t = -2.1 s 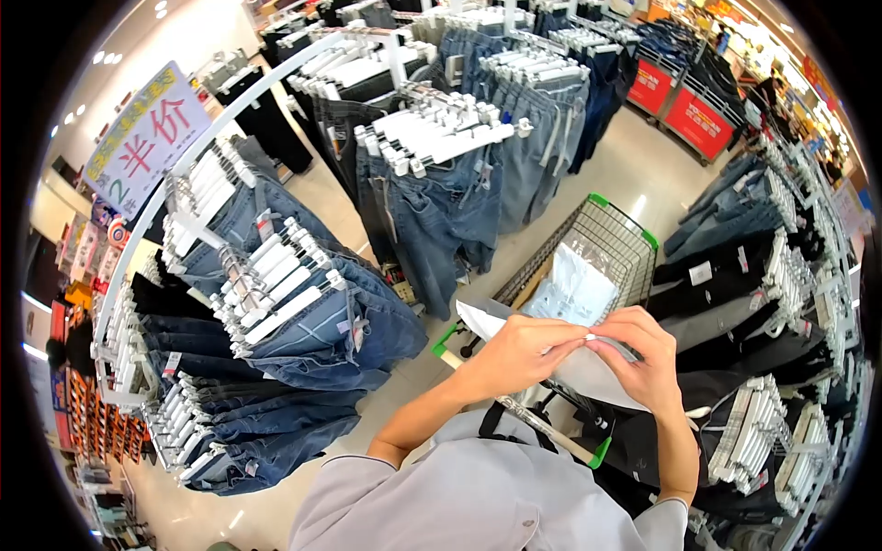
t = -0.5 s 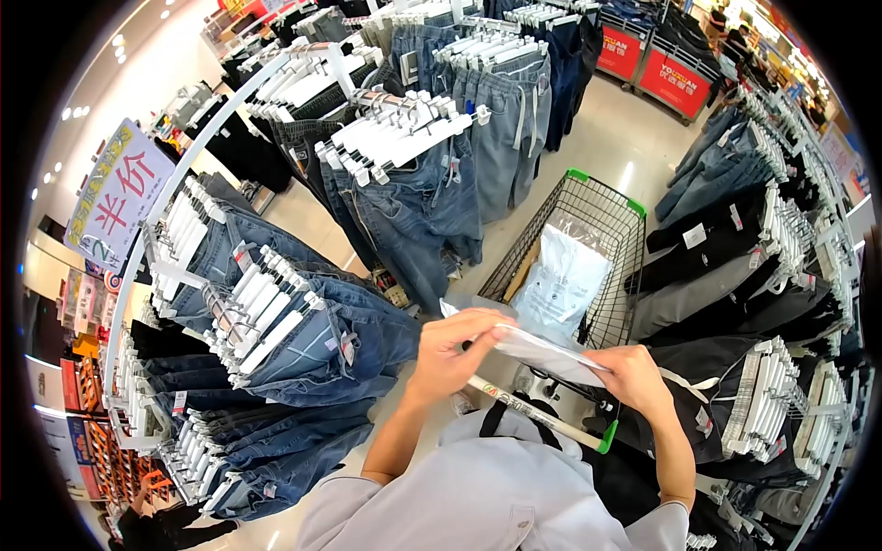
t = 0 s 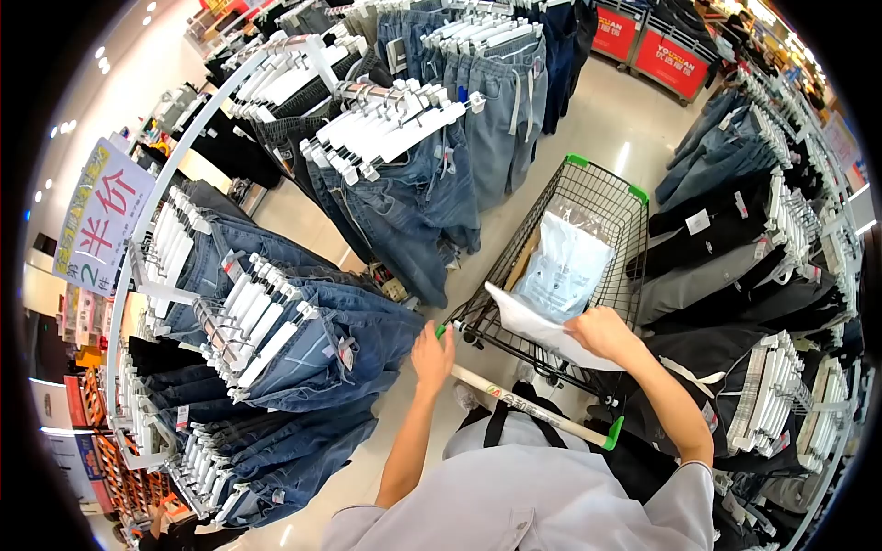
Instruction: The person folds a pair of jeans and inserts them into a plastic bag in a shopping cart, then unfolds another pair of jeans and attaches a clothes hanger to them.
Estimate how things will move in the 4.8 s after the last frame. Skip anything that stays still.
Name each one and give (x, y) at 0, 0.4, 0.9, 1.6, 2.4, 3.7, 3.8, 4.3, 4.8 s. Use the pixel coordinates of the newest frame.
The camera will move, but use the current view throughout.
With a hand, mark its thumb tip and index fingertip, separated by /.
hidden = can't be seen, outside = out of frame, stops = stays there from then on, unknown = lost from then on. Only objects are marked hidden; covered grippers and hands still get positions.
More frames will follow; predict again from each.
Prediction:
translucent white plastic zip bag: (549, 331) (557, 275) (568, 272) (568, 272) (569, 270) (525, 317) (520, 318) (567, 358) (579, 333)
left hand: (450, 327)/(435, 323) (449, 324)/(438, 334) (456, 315)/(436, 331) (459, 316)/(443, 333) (459, 314)/(442, 330) (540, 361)/(541, 335) (563, 368)/(570, 344) (589, 373)/(595, 366) (620, 353)/(625, 340)
right hand: (574, 330)/(576, 330) (606, 252)/(606, 250) (618, 368)/(622, 383) (623, 366)/(625, 379) (616, 261)/(618, 255) (575, 350)/(577, 349) (578, 354)/(580, 353) (624, 382)/(627, 377) (631, 351)/(633, 345)

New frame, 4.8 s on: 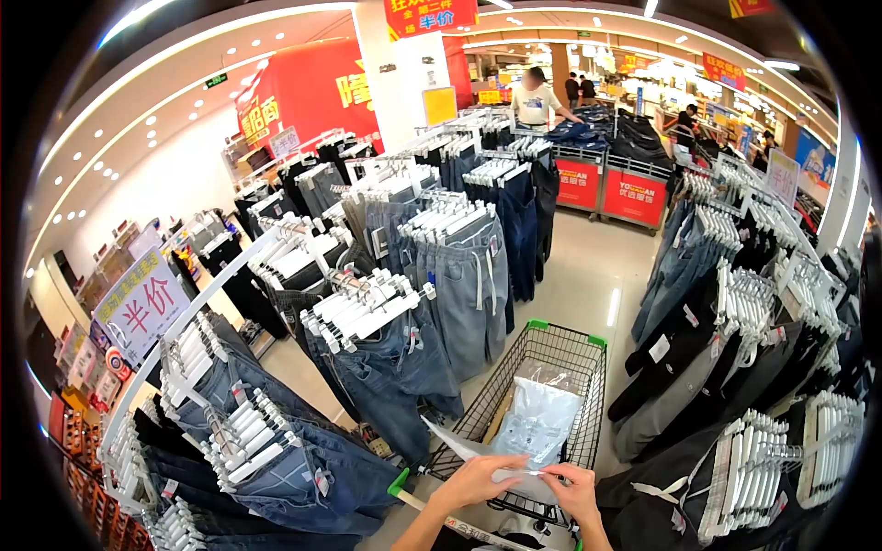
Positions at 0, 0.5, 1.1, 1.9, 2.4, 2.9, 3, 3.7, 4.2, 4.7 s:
translucent white plastic zip bag: (503, 468) (496, 466) (508, 476) (522, 481) (518, 477) (522, 477) (525, 478) (536, 483) (528, 487) (523, 482)
left hand: (522, 476)/(527, 466) (527, 481)/(531, 472) (506, 475)/(507, 468) (470, 469)/(473, 462) (478, 473)/(481, 464) (477, 473)/(475, 468) (490, 474)/(486, 469) (525, 471)/(520, 468) (517, 467)/(511, 466) (511, 468)/(505, 465)
right hand: (544, 476)/(544, 471) (537, 480)/(539, 475) (554, 482)/(554, 478) (579, 492)/(578, 486) (574, 484)/(571, 479) (587, 470)/(586, 464) (594, 469)/(594, 462) (529, 496)/(527, 466) (542, 497)/(539, 475) (545, 520)/(551, 520)

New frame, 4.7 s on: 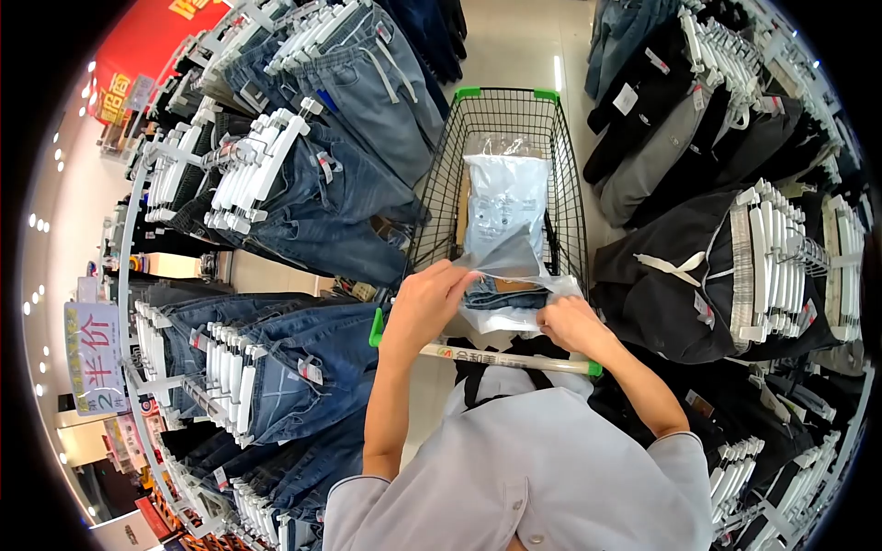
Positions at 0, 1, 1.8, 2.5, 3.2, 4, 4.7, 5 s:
translucent white plastic zip bag: (507, 282) (509, 274) (526, 255) (540, 243) (530, 248) (476, 218) (495, 226) (495, 226)
blue jeans: (504, 295) (494, 290) (499, 240) (576, 280) (653, 327) (669, 293) (530, 253) (399, 330)
left hand: (475, 278)/(467, 276) (493, 270)/(484, 268) (431, 239)/(430, 218) (443, 240)/(452, 249) (430, 222)/(431, 225) (445, 207)/(440, 191) (517, 309)/(479, 252) (433, 366)/(402, 328)
right hand: (550, 327)/(557, 325) (508, 308)/(487, 273) (512, 240)/(499, 239) (595, 249)/(583, 247) (706, 346)/(711, 318) (707, 319)/(717, 303) (547, 287)/(560, 255) (425, 400)/(412, 335)

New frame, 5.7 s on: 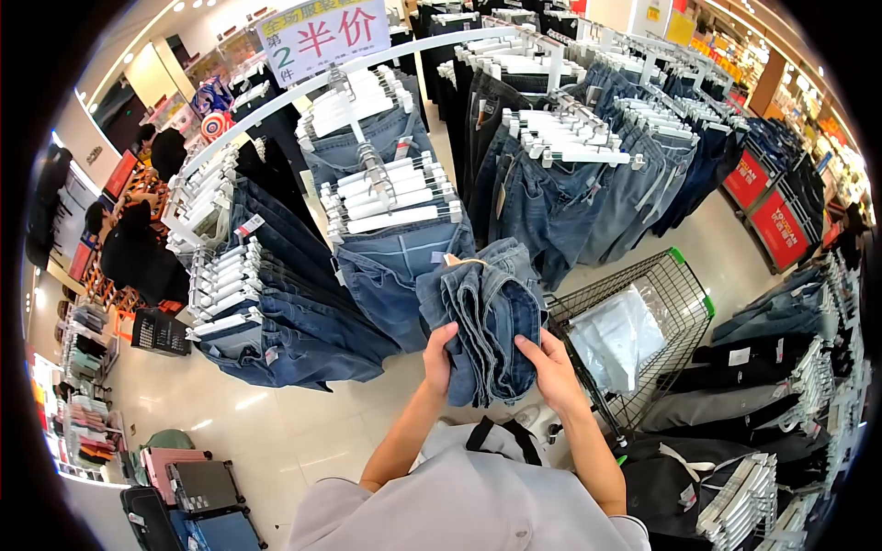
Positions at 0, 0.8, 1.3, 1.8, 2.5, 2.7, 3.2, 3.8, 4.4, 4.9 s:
blue jeans: (485, 324) (334, 368) (309, 395) (391, 335) (417, 337) (430, 314) (479, 312) (442, 303) (439, 347) (448, 367)
white clip hanger: hidden hidden hidden (587, 157) (587, 157) (587, 157) (587, 157) (577, 152) (580, 192) (466, 344)
left hand: (449, 322)/(477, 314) (330, 385)/(341, 371) (286, 344)/(262, 291) (308, 270)/(328, 251) (304, 319)/(316, 312) (305, 285)/(314, 274) (389, 270)/(396, 271) (367, 283)/(373, 275) (380, 314)/(387, 301) (409, 321)/(403, 272)
right hand: (519, 337)/(508, 326) (373, 309)/(376, 303) (296, 337)/(297, 314) (505, 311)/(479, 286) (560, 286)/(554, 281) (582, 281)/(573, 269) (608, 235)/(602, 232) (610, 160)/(607, 150) (606, 195)/(605, 186) (503, 377)/(503, 361)

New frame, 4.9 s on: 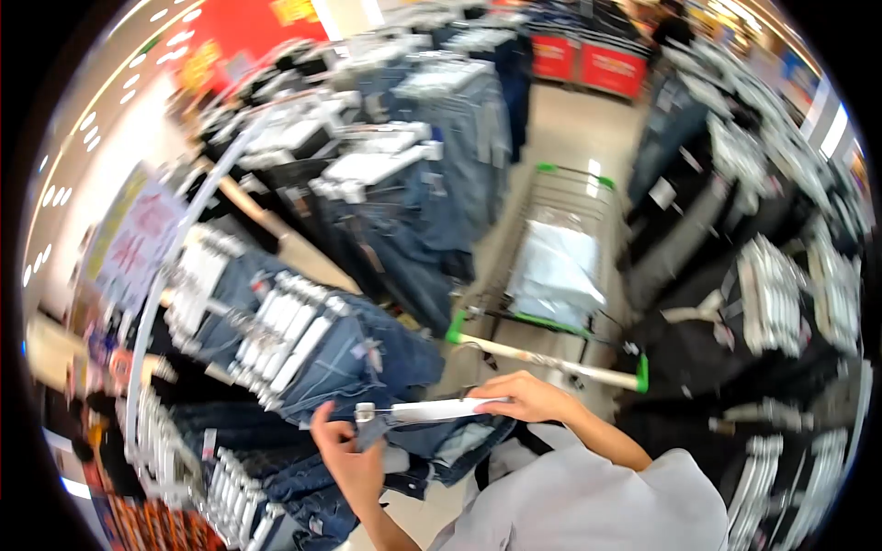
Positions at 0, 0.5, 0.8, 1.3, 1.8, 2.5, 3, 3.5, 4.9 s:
blue jeans: (434, 444) (480, 451) (503, 443) (495, 421) (438, 433) (411, 432) (429, 419) (434, 413) (433, 437)
white clip hanger: (434, 409) (490, 410) (461, 390) (458, 347) (520, 324) (468, 367) (422, 375) (427, 356) (406, 349)
left hand: (374, 435)/(334, 405) (424, 427)/(437, 403) (445, 417)/(457, 391) (407, 401)/(393, 371) (332, 411)/(325, 391) (335, 407)/(329, 389) (354, 394)/(354, 383) (370, 381)/(368, 368) (340, 422)/(327, 404)
right hand: (483, 412)/(473, 398) (539, 415)/(544, 406) (476, 407)/(461, 390) (471, 356)/(455, 342) (492, 293)/(479, 259) (414, 364)/(411, 349) (393, 392)/(392, 370) (403, 368)/(403, 348) (499, 379)/(518, 368)

